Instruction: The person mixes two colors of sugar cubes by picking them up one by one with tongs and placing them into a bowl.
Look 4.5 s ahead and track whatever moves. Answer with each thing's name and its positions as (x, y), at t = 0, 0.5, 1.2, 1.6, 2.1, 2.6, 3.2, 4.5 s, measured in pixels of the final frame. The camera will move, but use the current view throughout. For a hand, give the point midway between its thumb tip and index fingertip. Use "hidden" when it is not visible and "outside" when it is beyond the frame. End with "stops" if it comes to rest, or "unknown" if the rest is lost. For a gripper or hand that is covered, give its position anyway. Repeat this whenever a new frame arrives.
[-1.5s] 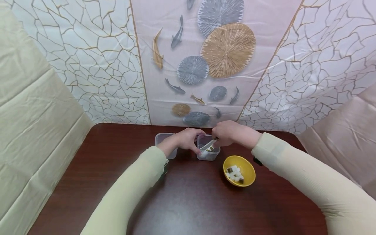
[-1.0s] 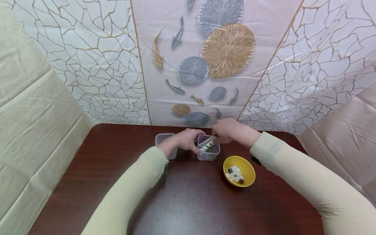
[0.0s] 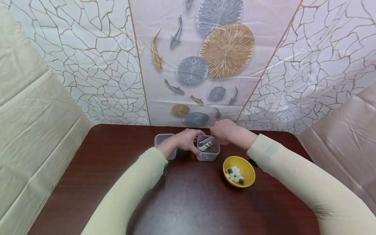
white patterned tongs: (208, 142) (208, 143) (208, 142) (207, 142) (211, 140) (216, 141) (213, 143) (212, 142)
right hand: (219, 141) (219, 142) (218, 141) (217, 140) (223, 139) (230, 141) (226, 141) (224, 140)

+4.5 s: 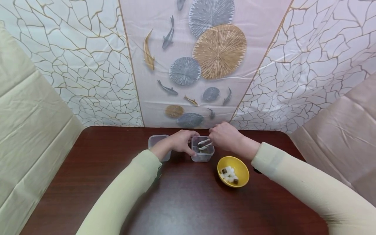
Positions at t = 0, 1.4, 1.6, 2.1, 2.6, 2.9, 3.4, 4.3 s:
white patterned tongs: (206, 143) (202, 142) (208, 140) (231, 148) (239, 165) (235, 157) (217, 143) (206, 146)
brown sugar cube: hidden hidden (198, 142) (218, 150) (225, 166) (230, 176) stops
right hand: (218, 140) (215, 141) (221, 141) (247, 151) (254, 167) (250, 160) (231, 146) (216, 142)

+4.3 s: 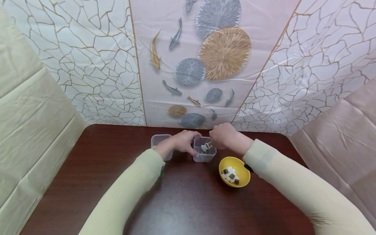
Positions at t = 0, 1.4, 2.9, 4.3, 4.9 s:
white patterned tongs: (208, 146) (230, 150) (214, 143) (207, 146) (207, 143)
brown sugar cube: hidden (216, 152) (227, 164) stops
right hand: (218, 142) (245, 151) (228, 143) (217, 144) (220, 142)

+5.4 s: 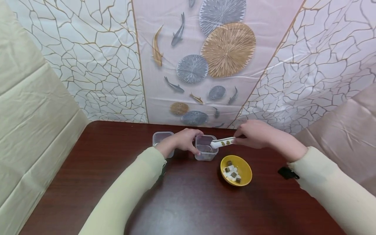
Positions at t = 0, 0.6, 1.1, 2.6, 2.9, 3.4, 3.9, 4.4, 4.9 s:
white patterned tongs: (224, 142) (245, 163) (239, 151) (211, 145) (209, 145) (214, 141) (234, 149) (243, 163) (236, 150)
brown sugar cube: (213, 142) (232, 166) (229, 175) stops
brown sugar cube: hidden hidden hidden hidden hidden (204, 141) (221, 150) (230, 165) (232, 172)
right hand: (241, 143) (260, 164) (255, 153) (221, 140) (219, 140) (229, 140) (249, 151) (258, 164) (249, 152)

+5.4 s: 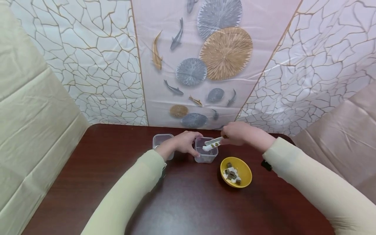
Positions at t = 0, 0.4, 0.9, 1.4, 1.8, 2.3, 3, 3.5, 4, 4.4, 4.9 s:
white patterned tongs: (214, 143) (210, 146) (209, 147) (209, 144) (209, 147) (209, 147) (209, 148) (209, 146) (224, 144) (241, 160) (243, 163)
brown sugar cube: hidden hidden hidden hidden hidden hidden hidden (202, 148) (212, 146) (229, 161) (227, 174)
right hand: (227, 143) (222, 144) (219, 144) (221, 142) (221, 146) (221, 144) (220, 146) (221, 145) (240, 147) (256, 161) (258, 164)

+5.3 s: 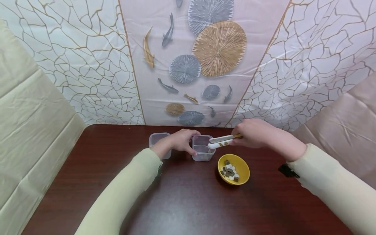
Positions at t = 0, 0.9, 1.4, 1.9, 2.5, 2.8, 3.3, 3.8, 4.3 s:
white patterned tongs: (223, 141) (208, 147) (205, 143) (206, 147) (202, 146) (202, 144) (214, 139) (234, 148) (241, 159)
brown sugar cube: hidden hidden hidden hidden hidden hidden (204, 141) (223, 149) (231, 164)
right hand: (239, 143) (220, 144) (217, 142) (217, 145) (214, 145) (214, 142) (227, 140) (252, 149) (256, 160)

